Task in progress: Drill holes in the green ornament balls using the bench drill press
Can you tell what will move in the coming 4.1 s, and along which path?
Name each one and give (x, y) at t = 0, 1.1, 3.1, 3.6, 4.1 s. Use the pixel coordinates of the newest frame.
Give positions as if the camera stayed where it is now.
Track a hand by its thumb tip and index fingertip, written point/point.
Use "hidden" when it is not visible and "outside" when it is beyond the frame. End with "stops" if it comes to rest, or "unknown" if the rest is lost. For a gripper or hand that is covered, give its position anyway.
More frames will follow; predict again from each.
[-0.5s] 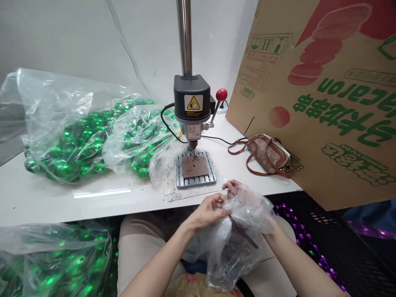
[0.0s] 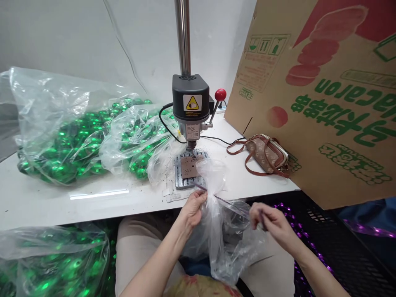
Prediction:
empty clear plastic bag: (224, 231) (218, 231) (200, 239) (211, 259) (188, 253)
thin purple tie strip: (234, 206) (288, 156) hidden hidden hidden
left hand: (212, 193)/(209, 191) (208, 215)/(207, 201) (183, 259)/(170, 258) (129, 274)/(151, 218) (124, 277)/(137, 233)
right hand: (258, 208)/(261, 218) (305, 140)/(299, 145) (237, 233)/(238, 224) (255, 242)/(247, 224) (238, 213)/(238, 199)

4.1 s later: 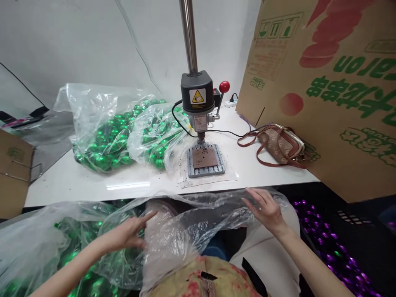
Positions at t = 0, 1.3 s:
empty clear plastic bag: (198, 227) (194, 200)
left hand: (149, 239)/(157, 210) (172, 165)/(174, 165)
right hand: (245, 199)/(244, 185) (229, 156)/(223, 152)

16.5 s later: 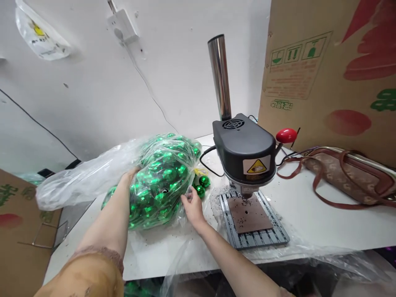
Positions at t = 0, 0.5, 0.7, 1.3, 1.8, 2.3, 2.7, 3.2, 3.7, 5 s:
empty clear plastic bag: (247, 268) (248, 252) (253, 256) (250, 294) outside (264, 294) outside (258, 293) stops
large clear bag of green balls: (152, 181) (148, 190) stops
shiny green ornament ball: hidden hidden hidden (210, 209) (210, 209) (210, 209) (210, 209) (209, 205) (234, 212) (248, 204)
right hand: (184, 190)/(189, 184) (174, 200)/(184, 186) (166, 209)/(173, 200) (177, 276)/(173, 255) outside (325, 268)/(318, 264) (340, 287)/(331, 287) (327, 241)/(318, 231) (304, 168)/(296, 163) (272, 108)/(278, 129)

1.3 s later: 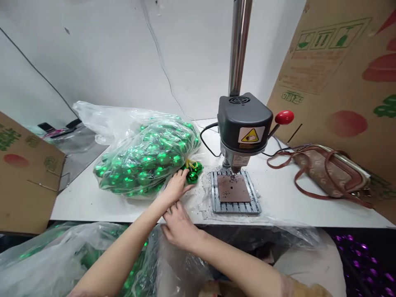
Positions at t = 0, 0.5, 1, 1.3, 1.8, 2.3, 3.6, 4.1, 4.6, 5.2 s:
empty clear plastic bag: (217, 243) (223, 252) (227, 245) (212, 248) (223, 244) stops
shiny green ornament ball: (192, 177) (192, 177) (192, 177) (192, 177) (198, 176) (218, 181) (231, 177) (234, 179) stops
drill press lever with red knob: (283, 119) (283, 119) (283, 119) (283, 119) (283, 119) (283, 119) (281, 117) (282, 118) (284, 128) (288, 144)
left hand: (191, 183)/(190, 171) (204, 209)/(207, 197) (192, 215)/(193, 204) (204, 181)/(200, 172) (201, 178)/(198, 169) (212, 174)/(215, 174) (231, 180)/(227, 170) (235, 183)/(228, 174) (240, 189)/(232, 176) (240, 189)/(231, 176)
right hand: (161, 224)/(160, 210) (222, 265)/(213, 266) (279, 237)/(274, 234) (283, 242)/(277, 243) (286, 217)/(282, 211) (287, 153)/(282, 150) (275, 89)/(275, 111) (278, 85)/(277, 111) unknown

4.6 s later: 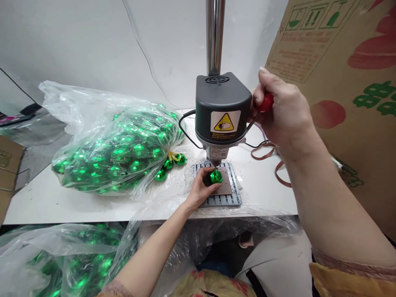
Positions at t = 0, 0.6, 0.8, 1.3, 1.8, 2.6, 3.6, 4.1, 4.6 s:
empty clear plastic bag: (204, 238) (204, 238) (204, 238) (204, 238) (204, 238) (204, 238) (202, 243) (206, 253) (202, 263)
shiny green ornament ball: (215, 177) (215, 177) (215, 177) (216, 177) (216, 176) (211, 184) hidden hidden hidden
drill press lever with red knob: (265, 117) (268, 135) (267, 150) (267, 161) (266, 166) (262, 107) (261, 103) (258, 100) (259, 104)
left hand: (221, 183)/(214, 170) (221, 183)/(213, 170) (221, 184)/(213, 171) (221, 184)/(213, 171) (221, 184)/(213, 171) (217, 189)/(211, 178) (237, 253)/(228, 253) (250, 257)/(248, 278) (185, 180)/(189, 176)

